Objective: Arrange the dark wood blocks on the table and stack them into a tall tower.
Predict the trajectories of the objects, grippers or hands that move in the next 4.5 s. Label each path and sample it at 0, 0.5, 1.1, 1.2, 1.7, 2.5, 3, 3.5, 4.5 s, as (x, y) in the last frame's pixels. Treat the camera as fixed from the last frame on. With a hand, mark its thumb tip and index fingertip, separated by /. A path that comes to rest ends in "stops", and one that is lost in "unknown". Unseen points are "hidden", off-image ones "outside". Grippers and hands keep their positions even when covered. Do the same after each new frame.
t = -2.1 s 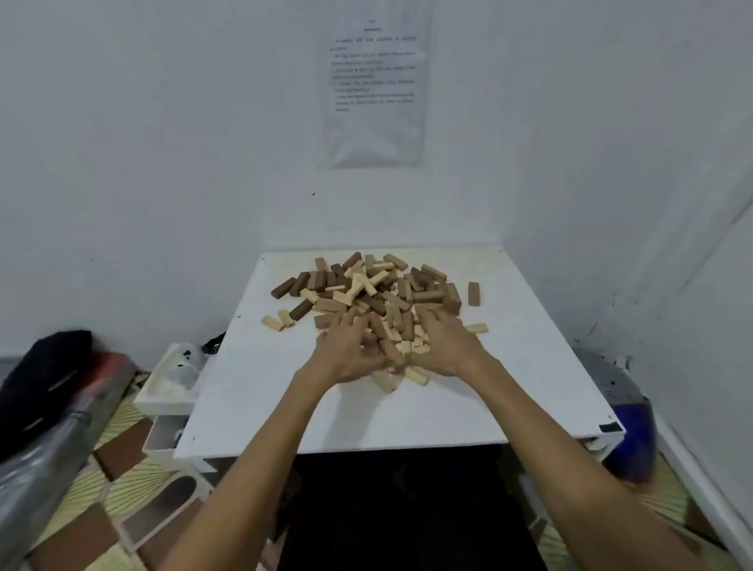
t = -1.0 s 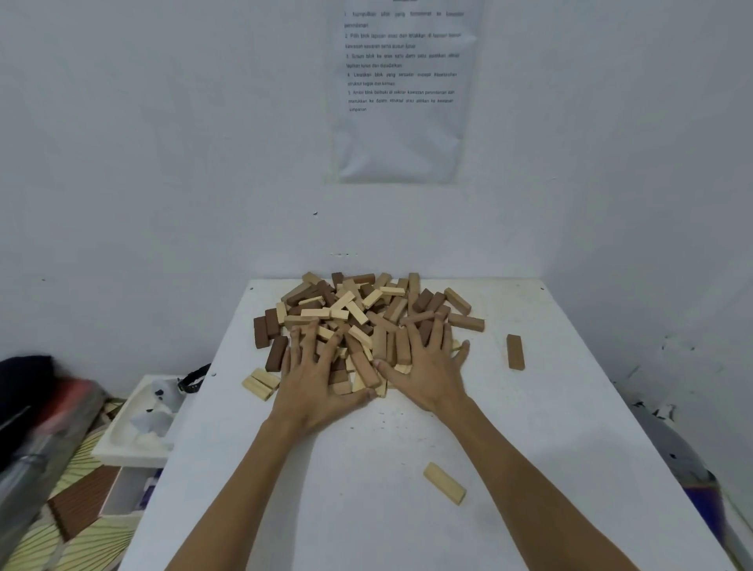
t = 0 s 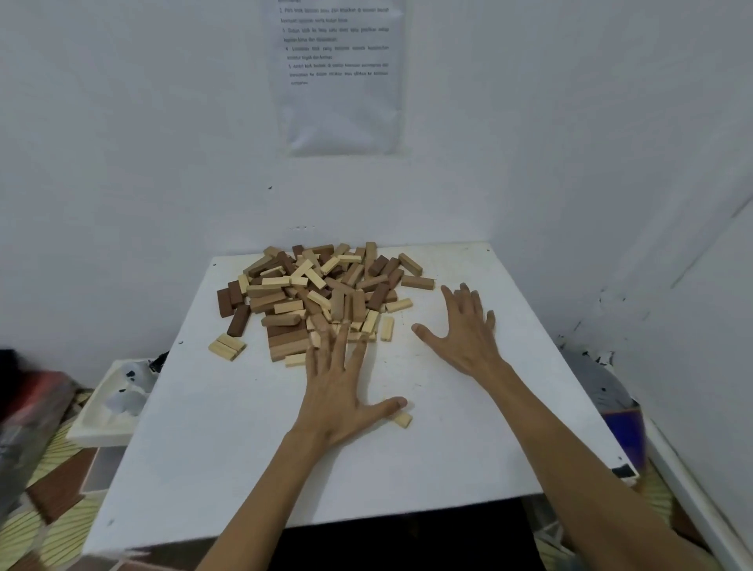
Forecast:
pile of light and dark wooden blocks: (320, 295) (318, 290) (311, 288) (311, 292) (309, 291) (307, 293) (306, 291) (300, 284) (296, 286)
light wooden block: (397, 416) (344, 366) (333, 355) stops
brown wooden block: (444, 292) (428, 280) (402, 259) (402, 259) hidden hidden hidden hidden hidden
left hand: (401, 397)/(363, 329) (354, 356)/(312, 309) (311, 329)/(275, 304) (292, 326)/(250, 305) (284, 299)/(247, 287) (279, 303)/(249, 285) (323, 326)/(309, 304) (344, 318)/(340, 282) (343, 314)/(321, 258)
right hand: (416, 324)/(447, 287) (379, 305)/(402, 275) (380, 279)/(397, 260) (380, 271)/(397, 256) (345, 280)/(369, 257) (352, 254)/(362, 245) (374, 310)/(371, 283) (356, 314)/(358, 284) (356, 298)/(365, 267)

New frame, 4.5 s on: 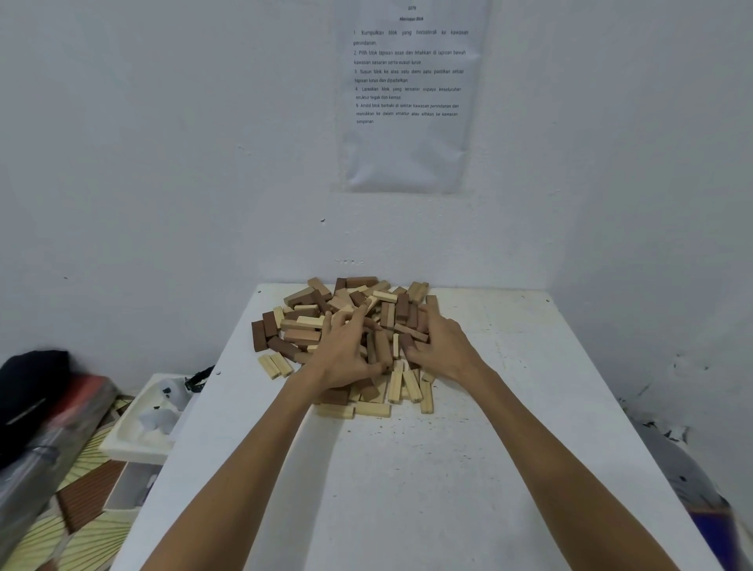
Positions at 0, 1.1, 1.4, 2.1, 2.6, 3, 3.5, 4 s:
brown wooden block: (382, 348) (454, 434) (466, 463) (468, 453) (493, 445) (505, 441) (508, 440) (521, 436)
dark brown wooden block: (411, 333) (496, 438) (499, 465) (499, 465) (503, 460) (509, 456) (507, 454) (520, 449)
dark brown wooden block: (407, 346) (515, 453) (536, 483) (534, 482) (520, 478) (512, 473) (508, 470) (520, 466)
left hand: (388, 363)/(368, 298) (450, 462)/(443, 368) (459, 486)/(459, 396) (475, 454)/(461, 405) (505, 488)/(490, 422) (497, 482)/(482, 418) (491, 480)/(487, 428) (500, 469)/(496, 434)
right hand: (402, 345)/(413, 311) (518, 469)/(505, 397) (541, 486)/(523, 419) (545, 492)/(526, 423) (521, 489)/(520, 430) (514, 492)/(519, 437) (525, 494)/(520, 436) (532, 485)/(530, 430)

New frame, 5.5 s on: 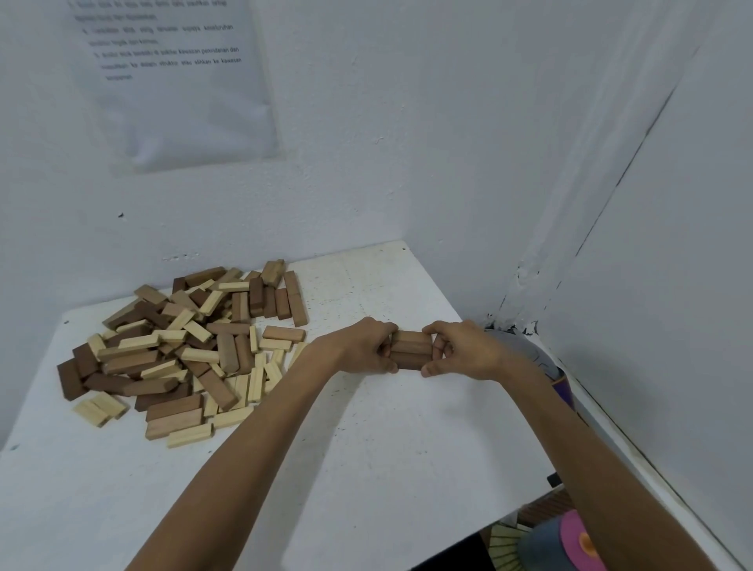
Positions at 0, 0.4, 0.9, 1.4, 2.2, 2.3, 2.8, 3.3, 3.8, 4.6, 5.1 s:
brown wooden block: hidden hidden hidden hidden hidden hidden hidden hidden hidden (281, 316) (290, 426)
brown wooden block: hidden hidden hidden hidden hidden hidden hidden (292, 315) (305, 310) (322, 313) (333, 445)
brown wooden block: (284, 333) (284, 333) (284, 333) (284, 333) (284, 333) (284, 333) (284, 333) (284, 333) (307, 329) (329, 325) (360, 450)
left hand: (395, 366)/(385, 352) (399, 355)/(388, 351) (392, 341)/(396, 329) (395, 364)/(400, 334) (389, 365)/(387, 319) (379, 366)/(379, 325) (275, 381)/(278, 364) (259, 339)/(261, 313) (265, 327)/(269, 311) (286, 311)/(264, 303) (292, 435)/(272, 404)
right hand: (420, 372)/(422, 332) (421, 372)/(422, 331) (421, 371)/(423, 328) (421, 373)/(421, 332) (422, 373)/(425, 320) (415, 369)/(415, 328) (319, 384)/(318, 358) (291, 332)/(292, 321) (297, 332)/(308, 316) (322, 332)/(339, 278) (356, 468)/(344, 385)

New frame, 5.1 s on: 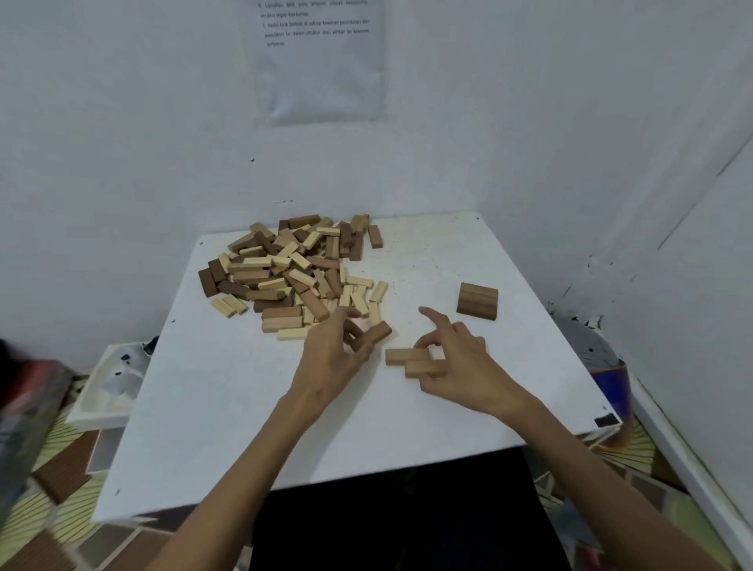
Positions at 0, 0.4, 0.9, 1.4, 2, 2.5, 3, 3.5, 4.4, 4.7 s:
brown wooden block: (373, 337) (384, 376) (393, 374) (394, 372) (394, 372) (393, 372) (435, 323) (463, 294) stops
brown wooden block: (407, 356) (402, 371) (409, 372) (410, 371) (410, 372) (409, 372) (450, 324) (476, 296) stops
brown wooden block: (426, 369) (421, 360) (422, 367) (424, 369) (425, 369) (424, 371) (465, 327) (489, 299) stops
left hand: (374, 344)/(361, 317) (385, 390)/(383, 336) (406, 399)/(400, 347) (409, 395)/(400, 348) (410, 398)/(400, 345) (408, 396)/(402, 350) (443, 345)/(448, 305) (470, 311)/(473, 280) (476, 308)/(476, 279) (475, 308)/(476, 279)
right hand: (423, 378)/(421, 311) (429, 369)/(437, 319) (419, 393)/(416, 340) (418, 393)/(414, 345) (420, 396)/(414, 340) (417, 395)/(412, 348) (458, 348)/(457, 306) (478, 316)/(482, 282) (483, 311)/(487, 281) (483, 311)/(487, 281)

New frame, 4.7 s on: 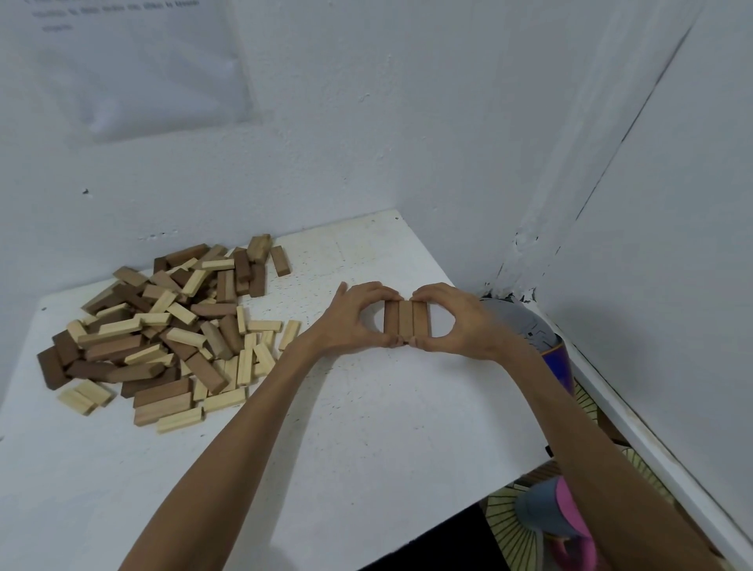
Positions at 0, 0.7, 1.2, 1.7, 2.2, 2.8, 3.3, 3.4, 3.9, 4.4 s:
left hand: (402, 339)/(401, 298) (400, 340)/(399, 297) (401, 339)/(399, 297) (398, 346)/(394, 295) (407, 343)/(396, 297) (405, 342)/(396, 299) (405, 342)/(396, 299) (405, 342)/(396, 299) (406, 344)/(397, 295) (389, 343)/(378, 291)

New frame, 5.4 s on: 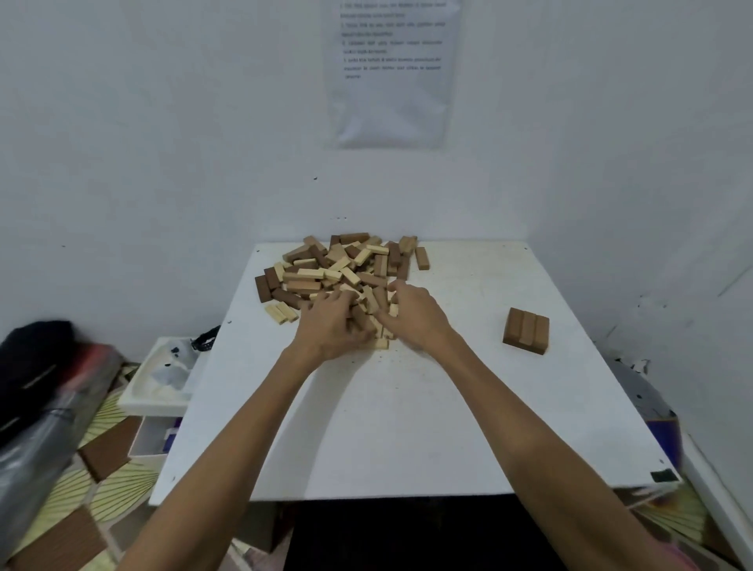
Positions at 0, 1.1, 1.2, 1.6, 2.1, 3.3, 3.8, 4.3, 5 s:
brown wooden block: (361, 319) (356, 316) (354, 314) (356, 323) (382, 380) (402, 369) (412, 369) stops
brown wooden block: hidden hidden hidden (410, 305) (428, 386) (423, 387) (420, 383) stops
grayish tan wooden block: hidden (378, 297) (380, 296) (403, 312) (424, 393) (424, 400) (422, 397) (415, 399) (413, 395)
left hand: (373, 330)/(356, 306) (361, 324)/(351, 295) (362, 321)/(347, 287) (368, 317)/(347, 289) (389, 381)/(375, 342) (388, 375)/(391, 337) (390, 376)/(394, 340) (413, 399)/(397, 348) (408, 405)/(397, 362)
right hand: (377, 309)/(390, 298) (395, 307)/(399, 279) (400, 305)/(400, 275) (414, 321)/(421, 275) (439, 396)/(434, 364) (443, 396)/(447, 374) (445, 387)/(451, 367) (432, 395)/(439, 356) (428, 405)/(423, 359)

